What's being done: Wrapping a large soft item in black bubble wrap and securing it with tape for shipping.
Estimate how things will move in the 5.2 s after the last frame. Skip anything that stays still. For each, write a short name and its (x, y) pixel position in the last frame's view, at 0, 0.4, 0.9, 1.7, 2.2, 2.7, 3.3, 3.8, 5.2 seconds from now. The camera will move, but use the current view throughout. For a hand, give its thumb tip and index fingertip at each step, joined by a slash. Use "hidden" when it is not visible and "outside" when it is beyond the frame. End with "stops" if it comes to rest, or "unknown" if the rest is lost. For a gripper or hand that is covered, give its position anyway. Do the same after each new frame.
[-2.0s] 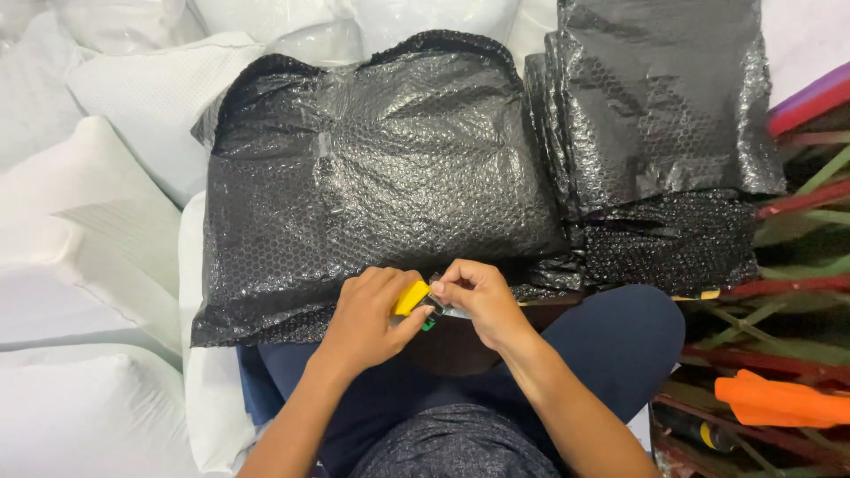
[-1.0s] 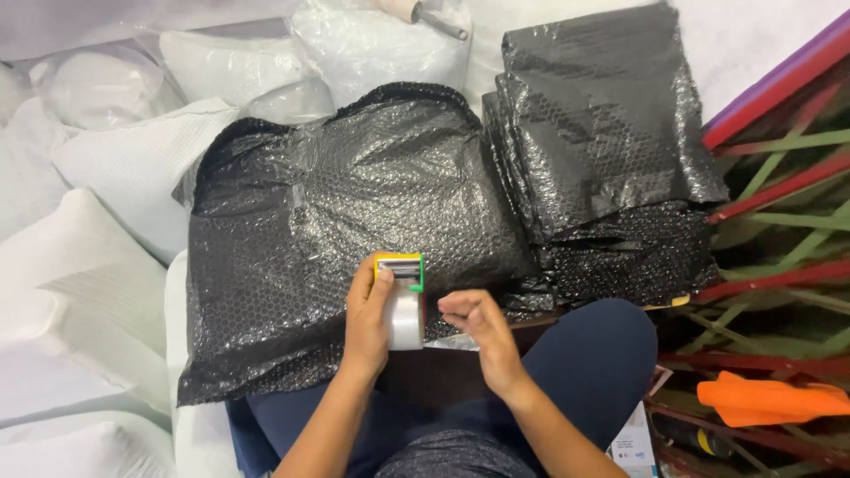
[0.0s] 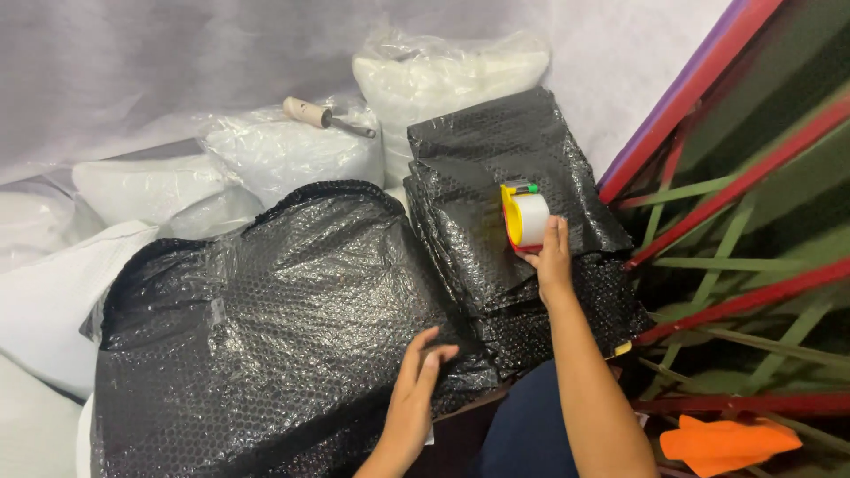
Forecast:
yellow tape dispenser with clear tape roll: (526, 218) (528, 223) (505, 212) stops
small piece of clear tape: hidden hidden (340, 429) (308, 449) (267, 435) outside outside outside (317, 442)
left hand: (429, 357)/(434, 332) (387, 414)/(384, 383) (335, 435)/(334, 422) (293, 447)/(300, 442) (253, 435)/(258, 430) outside/(227, 432) outside/(249, 465) outside (275, 464)/(285, 447)
right hand: (554, 224)/(545, 216) (527, 259)/(539, 243) (334, 427)/(342, 369) (317, 450)/(322, 392) (301, 469)/(307, 400) outside outside/(276, 477) outside (335, 437)/(321, 432)

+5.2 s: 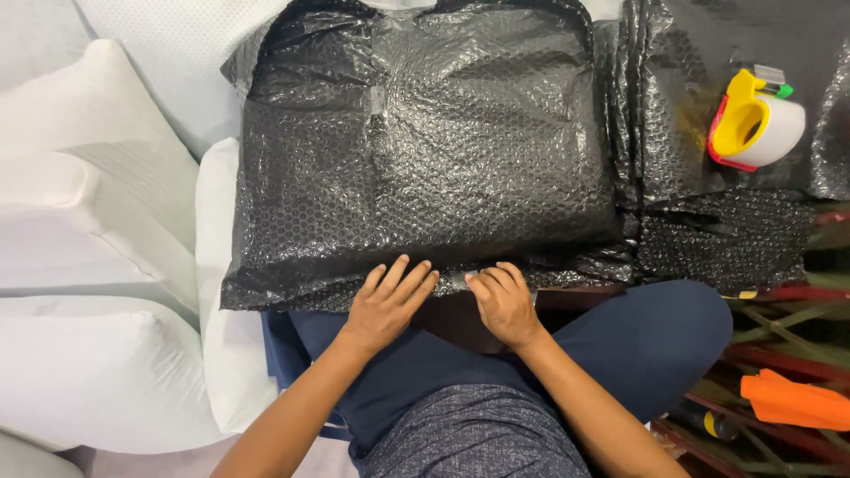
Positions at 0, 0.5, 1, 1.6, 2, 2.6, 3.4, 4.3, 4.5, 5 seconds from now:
large package wrapped in black bubble wrap: (422, 151) (418, 154) (416, 149) (417, 146) (415, 147) (406, 146) (405, 143) stops
left hand: (421, 285)/(432, 274) (426, 276)/(432, 266) (423, 271)/(427, 260) (426, 270)/(435, 254) (430, 266)/(432, 262) (426, 262)/(429, 259) (428, 251)/(421, 250) (427, 264)/(431, 249) (429, 263)/(429, 249) (432, 256)/(425, 251)
right hand: (472, 283)/(464, 274) (469, 274)/(458, 274) (464, 276)/(459, 280) (460, 271)/(463, 275) (465, 269)/(464, 269) (465, 257)/(462, 256) (464, 250)/(468, 246) (464, 251)/(467, 257) (464, 248)/(469, 246) (469, 246)/(475, 229)

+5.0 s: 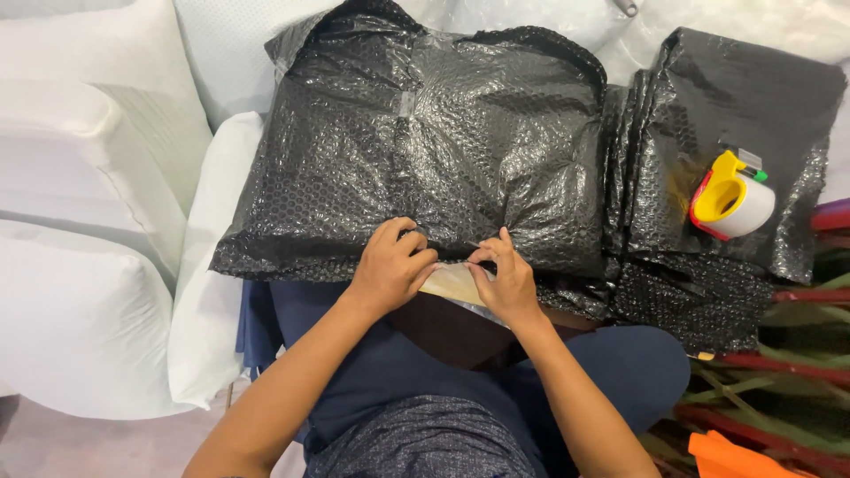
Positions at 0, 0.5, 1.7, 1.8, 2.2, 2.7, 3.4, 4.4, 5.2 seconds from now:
left hand: (438, 263)/(432, 257) (432, 267)/(435, 259) (428, 270)/(441, 261) (428, 265)/(438, 258) (435, 267)/(433, 260) (432, 257)/(427, 255) (428, 249)/(423, 250) stops
right hand: (471, 262)/(482, 246) (471, 260)/(481, 245) (471, 262)/(473, 268) (471, 261)/(473, 268) (470, 261)/(476, 266) (467, 260)/(478, 258) (464, 256)/(477, 253) (471, 251)/(491, 235) (463, 280)/(461, 279)

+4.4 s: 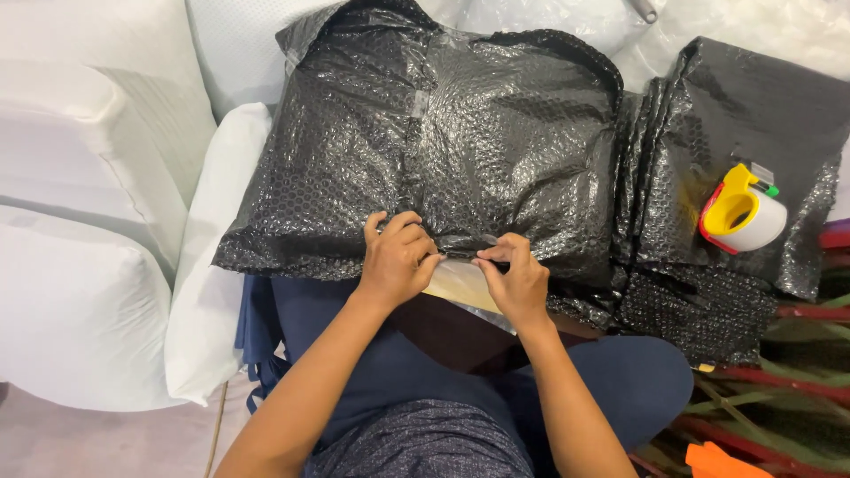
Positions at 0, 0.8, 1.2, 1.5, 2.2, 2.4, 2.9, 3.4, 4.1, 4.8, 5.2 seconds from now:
left hand: (439, 253)/(432, 254) (436, 252)/(433, 251) (434, 250)/(432, 252) (433, 252)/(432, 251) (434, 250)/(432, 249) (436, 253)/(434, 249) (439, 260)/(433, 252) (451, 258)/(436, 240) (452, 256)/(441, 233) (453, 254)/(454, 222) (452, 253)/(453, 225)
right hand: (478, 259)/(499, 243) (470, 288)/(468, 287) (457, 273)/(454, 275) (457, 269)/(456, 269) (457, 255)/(460, 254) (458, 252)/(461, 253) (459, 252)/(464, 255) (463, 256)/(467, 257) (464, 256)/(476, 254) (463, 259)/(477, 250) (464, 259)/(485, 252)

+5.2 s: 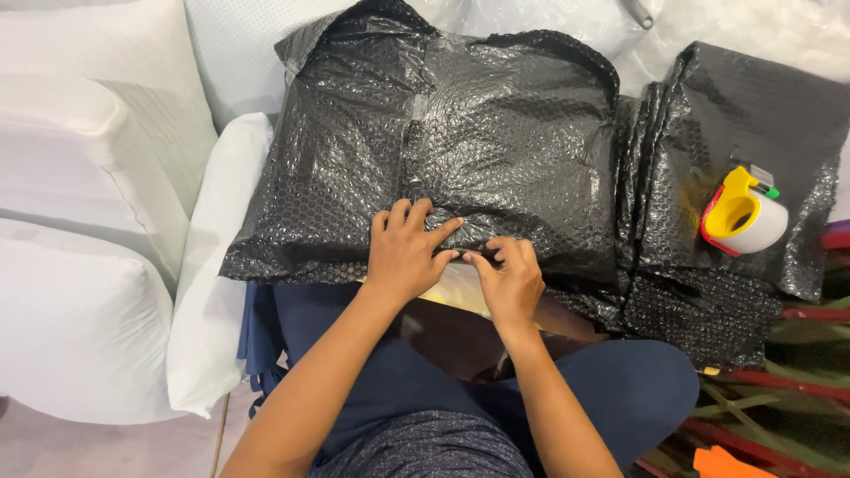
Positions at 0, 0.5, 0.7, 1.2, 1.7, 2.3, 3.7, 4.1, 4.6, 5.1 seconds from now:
large package wrapped in black bubble wrap: (438, 150) (439, 151) (440, 150) (439, 150) (439, 150) (436, 153) (423, 150) (416, 152) (413, 160) (415, 166)
left hand: (454, 252)/(455, 223) (453, 253)/(454, 225) (452, 254)/(454, 226) (459, 256)/(454, 225) (459, 249)/(455, 225) (457, 248)/(454, 225) (440, 243)/(443, 224) (432, 246)/(436, 227) (530, 309)/(552, 285) (542, 307)/(556, 285)
right hand: (467, 258)/(488, 250) (469, 258)/(492, 252) (471, 257)/(494, 253) (472, 256)/(494, 252) (473, 260)/(495, 255) (475, 254)/(494, 254) (564, 299)/(560, 294) (591, 332)/(586, 322) (601, 331)/(603, 324) (607, 318)/(605, 314)

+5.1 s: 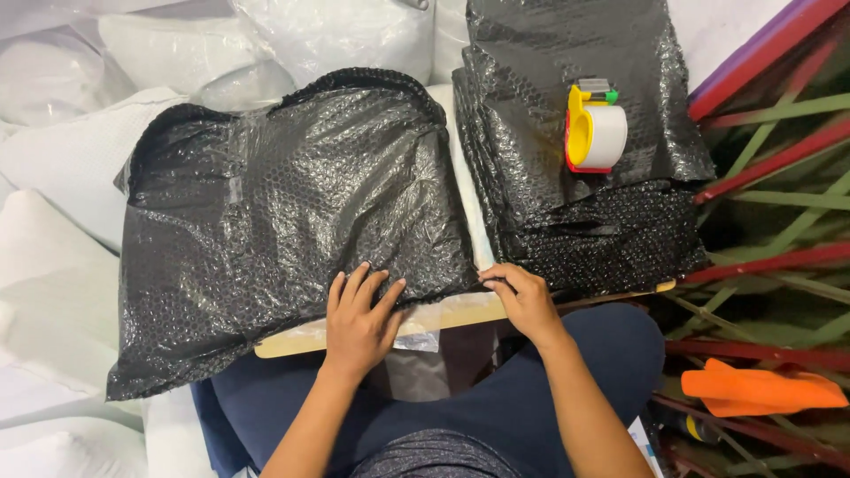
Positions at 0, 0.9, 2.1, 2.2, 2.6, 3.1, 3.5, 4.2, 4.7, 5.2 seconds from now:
yellow tape dispenser with clear tape roll: (595, 129) (595, 129) (484, 224) (444, 248) (403, 336) (376, 357) (378, 361) (382, 364) (377, 368) (374, 371)
left hand: (407, 306)/(406, 282) (464, 292)/(464, 268) (430, 248)/(431, 209) (400, 249)/(417, 213) (346, 320)/(379, 292) (323, 330)/(353, 310) (344, 333)/(358, 317) (337, 332)/(359, 317) (341, 330)/(357, 313) (343, 337)/(360, 322)
right hand: (488, 283)/(482, 280) (495, 260)/(499, 249) (476, 281)/(514, 243) (439, 319)/(459, 275) (411, 301)/(401, 262) (359, 322)/(361, 313) (361, 313)/(369, 319) (372, 306)/(380, 312) (372, 315)/(378, 320) (373, 316)/(378, 322)

